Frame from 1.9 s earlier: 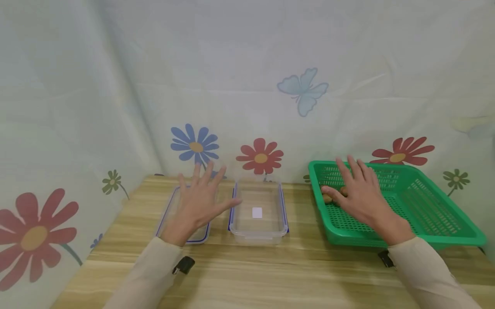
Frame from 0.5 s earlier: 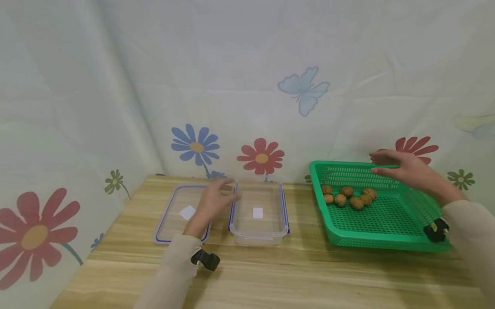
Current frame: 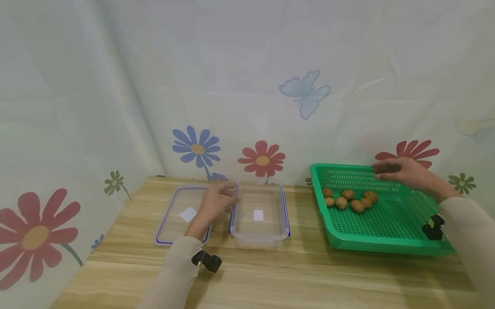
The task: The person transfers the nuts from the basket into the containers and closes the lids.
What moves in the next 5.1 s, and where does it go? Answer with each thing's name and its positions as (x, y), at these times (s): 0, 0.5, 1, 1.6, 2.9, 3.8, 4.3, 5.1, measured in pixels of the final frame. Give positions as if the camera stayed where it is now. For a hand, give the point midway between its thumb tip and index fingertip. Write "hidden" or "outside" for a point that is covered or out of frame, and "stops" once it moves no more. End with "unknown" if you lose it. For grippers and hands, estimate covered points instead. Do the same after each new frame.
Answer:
brown walnut: (371, 197) (371, 197) (371, 197) (371, 197) (347, 160) (299, 174) (274, 184) (258, 200)
right hand: (365, 172) (366, 180) (364, 188) (363, 194) (342, 160) (296, 173) (272, 182) (254, 197)

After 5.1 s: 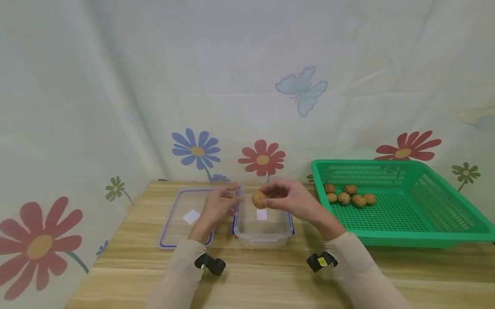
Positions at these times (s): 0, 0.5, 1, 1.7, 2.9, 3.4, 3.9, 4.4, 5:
brown walnut: (259, 199) (254, 212) (251, 224) (249, 230) (249, 234) stops
right hand: (256, 197) (250, 209) (247, 220) (245, 229) (265, 195) (293, 173) (316, 159) (333, 159) (346, 166)

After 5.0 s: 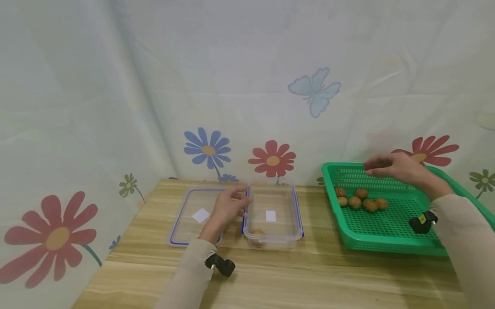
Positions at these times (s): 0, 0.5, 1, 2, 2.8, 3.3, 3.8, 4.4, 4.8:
brown walnut: (381, 204) (381, 204) (381, 204) (381, 203) (378, 188) (366, 174) (349, 165) (321, 173) (304, 183)
right hand: (358, 169) (366, 179) (370, 188) (372, 200) (368, 185) (357, 172) (340, 165) (316, 171) (299, 181)

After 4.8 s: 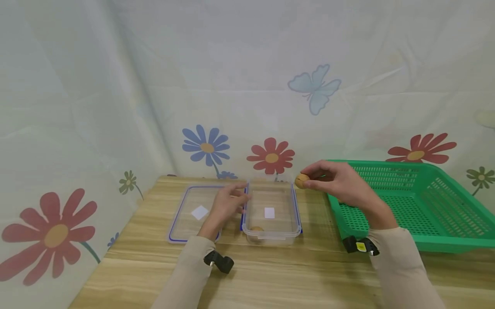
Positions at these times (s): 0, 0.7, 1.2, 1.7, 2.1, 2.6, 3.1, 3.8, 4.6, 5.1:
brown walnut: (302, 181) (283, 199) (273, 213) (268, 223) (269, 226) (269, 229) stops
right hand: (298, 179) (278, 197) (267, 211) (262, 221) (263, 224) (265, 225) (265, 227) (265, 225) (281, 197) (306, 176)

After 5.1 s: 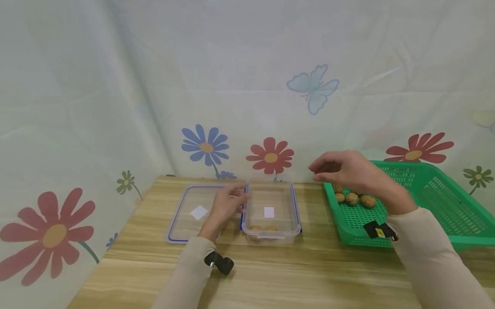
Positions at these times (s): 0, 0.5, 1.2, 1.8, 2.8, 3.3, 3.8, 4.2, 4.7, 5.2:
brown walnut: (368, 201) (368, 201) (368, 201) (368, 201) (368, 201) (368, 201) (367, 201) (367, 201) (362, 190) (352, 177)
right hand: (305, 176) (325, 163) (338, 165) (347, 171) (356, 186) (357, 190) (360, 196) (360, 195) (354, 185) (345, 174)

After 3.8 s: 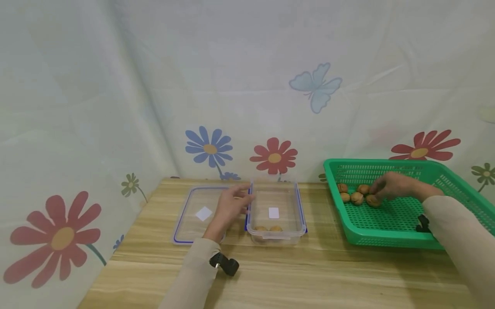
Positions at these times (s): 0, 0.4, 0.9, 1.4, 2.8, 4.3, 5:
brown walnut: (373, 200) (373, 200) (368, 189) (358, 176) (326, 184) (293, 213) (289, 221)
right hand: (365, 195) (365, 195) (359, 185) (350, 173) (320, 183) (285, 210) (281, 218)

